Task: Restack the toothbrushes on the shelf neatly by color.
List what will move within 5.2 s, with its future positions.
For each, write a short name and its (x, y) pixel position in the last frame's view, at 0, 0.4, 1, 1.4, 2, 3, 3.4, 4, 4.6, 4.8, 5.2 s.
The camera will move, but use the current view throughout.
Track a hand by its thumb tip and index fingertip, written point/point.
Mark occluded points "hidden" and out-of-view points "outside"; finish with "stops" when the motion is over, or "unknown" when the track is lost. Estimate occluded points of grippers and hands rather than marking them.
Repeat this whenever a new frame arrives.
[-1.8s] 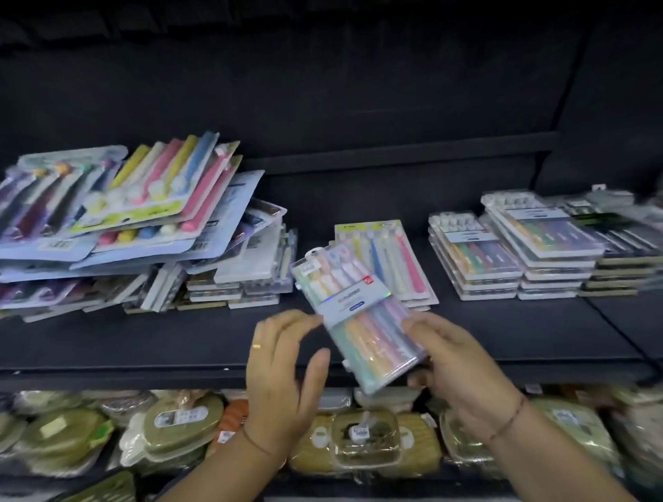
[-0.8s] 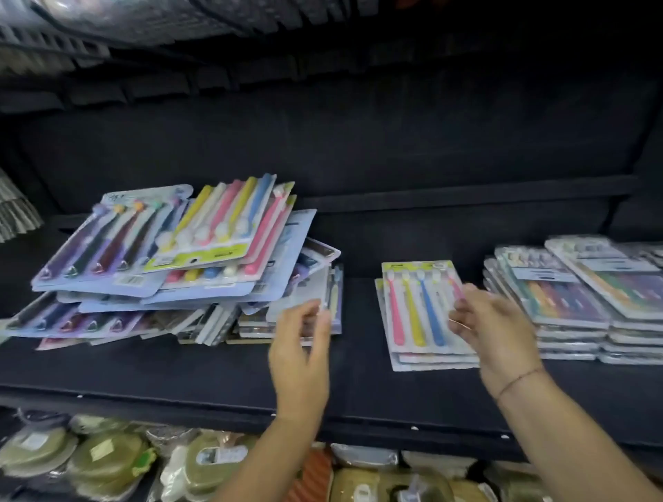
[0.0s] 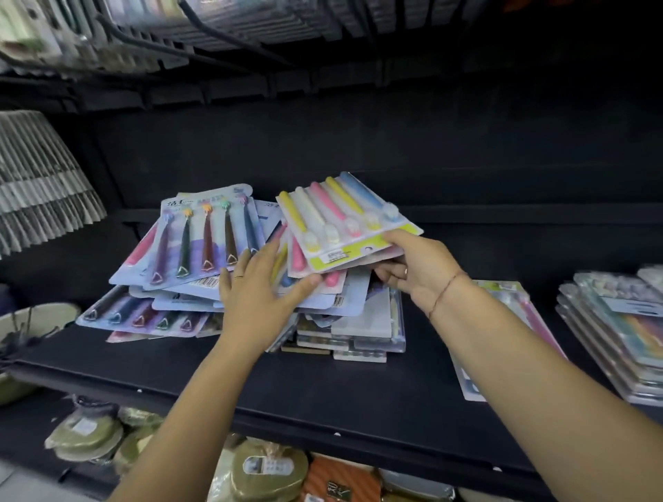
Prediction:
yellow-topped toothbrush pack with two yellow brushes: (347, 219) (462, 244) (581, 381) (539, 322) (560, 293) (530, 359) (510, 322) (497, 320) (509, 320) stops
yellow-topped toothbrush pack: (309, 259) (415, 275) (498, 437) (448, 414) (469, 419) (449, 320) (445, 300) hidden hidden hidden hidden
yellow-topped toothbrush pack: (282, 264) (282, 264) (282, 264) (282, 264) (282, 264) (282, 264) (282, 264) (282, 264) (305, 249) (306, 250) (470, 264)
left hand: (319, 269)/(283, 236) (346, 261)/(329, 238) (461, 410)/(476, 413) (411, 393)/(426, 402) (418, 392)/(434, 397) (484, 359)/(477, 335) (490, 316)/(453, 307) (462, 291)/(440, 301) (277, 288)/(293, 308) (281, 292)/(292, 308) (285, 287)/(294, 305)
right hand: (379, 235)/(378, 235) (525, 278)/(512, 275) outside (564, 250)/(565, 264) (580, 214)/(569, 223) (584, 390)/(590, 364) (557, 345)/(549, 334) (541, 339)/(529, 323) (337, 249)/(348, 271) (330, 267)/(342, 276) (531, 291)/(515, 292)

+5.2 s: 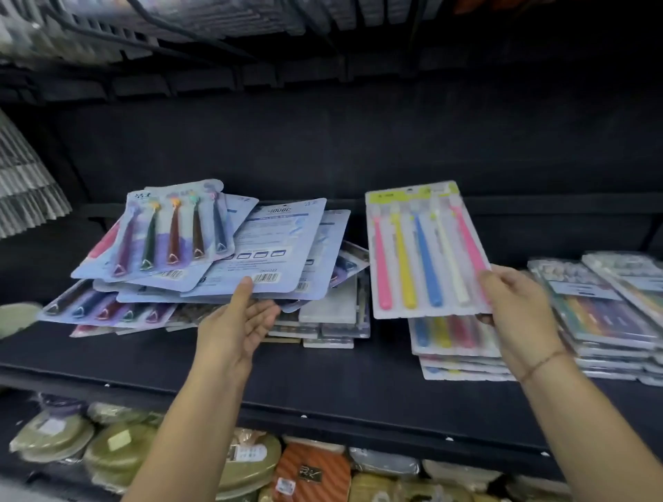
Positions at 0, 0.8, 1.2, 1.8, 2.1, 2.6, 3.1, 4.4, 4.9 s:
yellow-topped toothbrush pack: (425, 252) (466, 308) stops
lavender pack of dark toothbrushes: (264, 248) (267, 244) (268, 248) (330, 242) (430, 233) (502, 212) (489, 274) (334, 445) (343, 414)
lavender pack of dark toothbrushes: (181, 277) (181, 277) (181, 277) (178, 291) stops
left hand: (250, 277)/(260, 294) (235, 278)/(243, 289) (111, 256)/(86, 288) (150, 250)/(96, 266) (154, 251)/(84, 264) (422, 220)/(424, 214) (436, 248)/(437, 261) (264, 466)/(272, 457) (286, 439)/(296, 426)
right hand: (479, 275)/(465, 276) (306, 257)/(307, 277) (307, 268)/(307, 279) (376, 252)/(363, 247) (493, 256)/(479, 253) (649, 200)/(564, 230) (539, 284)/(538, 270) (410, 469)/(389, 432) (369, 262)/(361, 284)

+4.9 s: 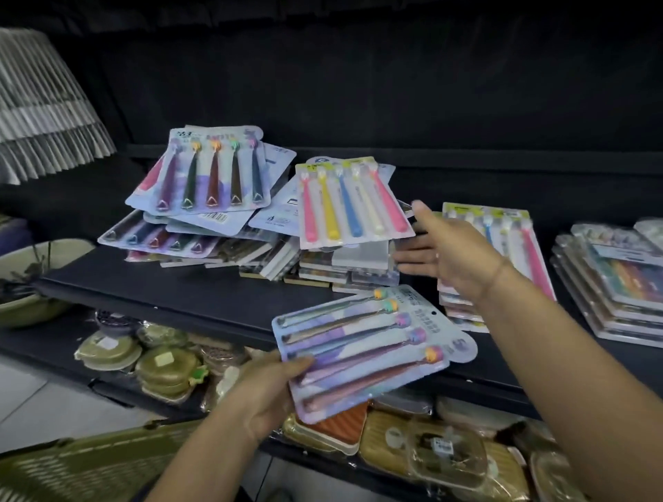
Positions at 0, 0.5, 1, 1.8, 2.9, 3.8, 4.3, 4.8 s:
lavender pack of dark toothbrushes: (368, 350) (375, 372) (357, 379) (384, 372) (326, 353) hidden hidden hidden
yellow-topped toothbrush pack: (350, 202) (425, 218) (488, 253) (479, 248) stops
lavender pack of dark toothbrushes: (282, 207) (282, 207) (282, 207) (282, 207) (319, 208) (328, 339) (326, 336) (345, 326)
left hand: (316, 363)/(324, 355) (338, 372)/(344, 363) (327, 396)/(341, 376) (338, 397)/(356, 388) (300, 347)/(315, 354) (313, 352)/(325, 353) (294, 341)/(304, 347) (280, 227)/(293, 247)
right hand: (408, 204)/(397, 228) (484, 248)/(477, 252) (536, 281)/(541, 291) (425, 392)/(417, 352) (356, 235)/(353, 242) (367, 386)/(371, 369) (361, 211)/(364, 222) (359, 209)/(363, 214)

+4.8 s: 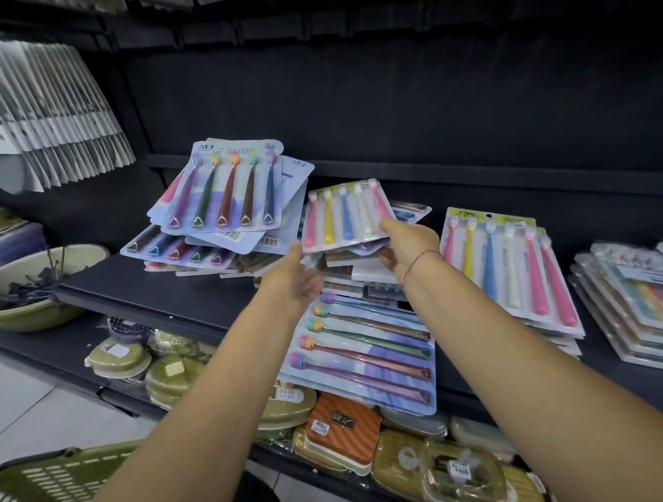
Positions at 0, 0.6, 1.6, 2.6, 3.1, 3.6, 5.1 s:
yellow-topped toothbrush pack: (347, 215) (535, 244) (533, 258) (584, 261) stops
white-backed box of pastel toothbrushes: (373, 271) (373, 271) (373, 271) (373, 271) (382, 247) (410, 261) outside
clear box of pastel toothbrushes: hidden (347, 257) (347, 257) (350, 251) (352, 248) (373, 258) (528, 262)
lavender pack of dark toothbrushes: (404, 215) (404, 215) (404, 215) (404, 215) (351, 213) (350, 216) (343, 228)
left hand: (300, 241)/(311, 261) (455, 237)/(440, 236) (480, 250)/(502, 269) (388, 253)/(366, 216) (338, 237)/(336, 215) (347, 241)/(339, 215) (577, 264)/(576, 263)
right hand: (380, 224)/(384, 230) (577, 293)/(570, 291) (614, 307)/(586, 298) (418, 266)/(410, 283) (366, 235)/(373, 260) (393, 265)/(399, 269) outside

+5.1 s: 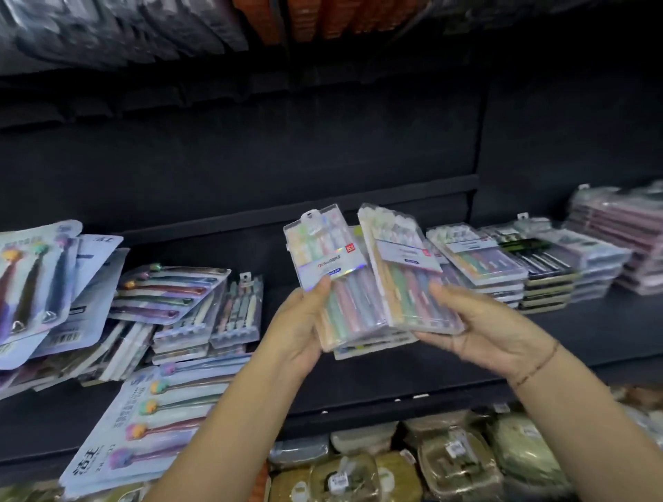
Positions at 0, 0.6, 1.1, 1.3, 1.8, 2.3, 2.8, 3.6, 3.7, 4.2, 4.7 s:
white-backed box of pastel toothbrushes: (409, 271) (430, 267) (428, 263) (428, 262) (428, 262) (428, 262) (428, 262) hidden hidden hidden hidden
clear box of pastel toothbrushes: (334, 277) (331, 281) (425, 251) (473, 237) (473, 248) (469, 236) (469, 236) hidden hidden hidden hidden
lavender pack of dark toothbrushes: (166, 293) (166, 293) (166, 293) (166, 293) (166, 293) (166, 293) (166, 293) (216, 294) (205, 317) (195, 412) (160, 435)
lavender pack of dark toothbrushes: (91, 259) (91, 259) (91, 259) (91, 259) (91, 259) (91, 259) (91, 259) (91, 259) (91, 259) (91, 259) (39, 342)
left hand: (331, 278)/(340, 275) (332, 274)/(335, 279) (426, 239)/(429, 248) (445, 269)/(428, 250) (446, 289)/(431, 259) (415, 280)/(403, 265) (185, 333)/(158, 312) (119, 400)/(118, 395) (97, 401)/(108, 401) outside/(63, 414) (21, 341)/(32, 344)
right hand: (421, 289)/(405, 278) (456, 290)/(453, 290) (474, 264)/(466, 256) (517, 247)/(508, 246) (481, 257)/(496, 241) (432, 251)/(443, 236) (213, 281)/(221, 299) (264, 292)/(252, 281) (275, 311)/(264, 302) (276, 370)/(265, 373) (127, 326)/(128, 334)

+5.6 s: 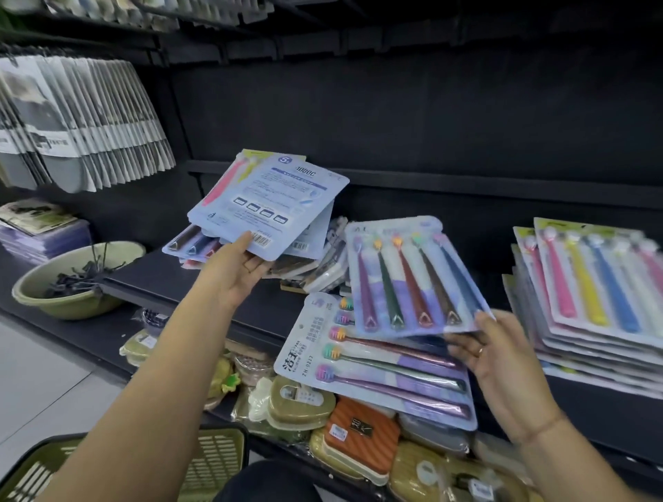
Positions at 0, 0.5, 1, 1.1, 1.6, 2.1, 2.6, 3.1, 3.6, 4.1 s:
lavender pack of dark toothbrushes: (414, 277) (387, 361) (388, 358) (388, 358) (388, 358) hidden hidden hidden hidden hidden
lavender pack of dark toothbrushes: (271, 204) (283, 208) (362, 249) (377, 285) (390, 326) (395, 359) (385, 358) (390, 345) stops
small clear pack of pastel toothbrushes: (423, 273) (423, 273) (423, 273) (423, 273) (423, 273) (423, 273) (423, 273) (423, 273) (426, 262) (440, 237)
left hand: (251, 231)/(256, 229) (251, 259)/(255, 245) (278, 295)/(291, 281) (282, 299)/(299, 286) (328, 374)/(325, 309) (333, 276)/(344, 280) (304, 332)/(277, 325) (322, 322)/(302, 299) (314, 324)/(300, 303) (314, 288)/(292, 267)
right hand: (479, 312)/(474, 316) (468, 322)/(459, 330) (480, 276)/(451, 291) (523, 253)/(450, 273) (471, 309)/(463, 302) (446, 275)/(424, 283) (454, 336)/(463, 318) (434, 279)/(450, 273) (408, 265)/(412, 272) (444, 244)/(446, 251)

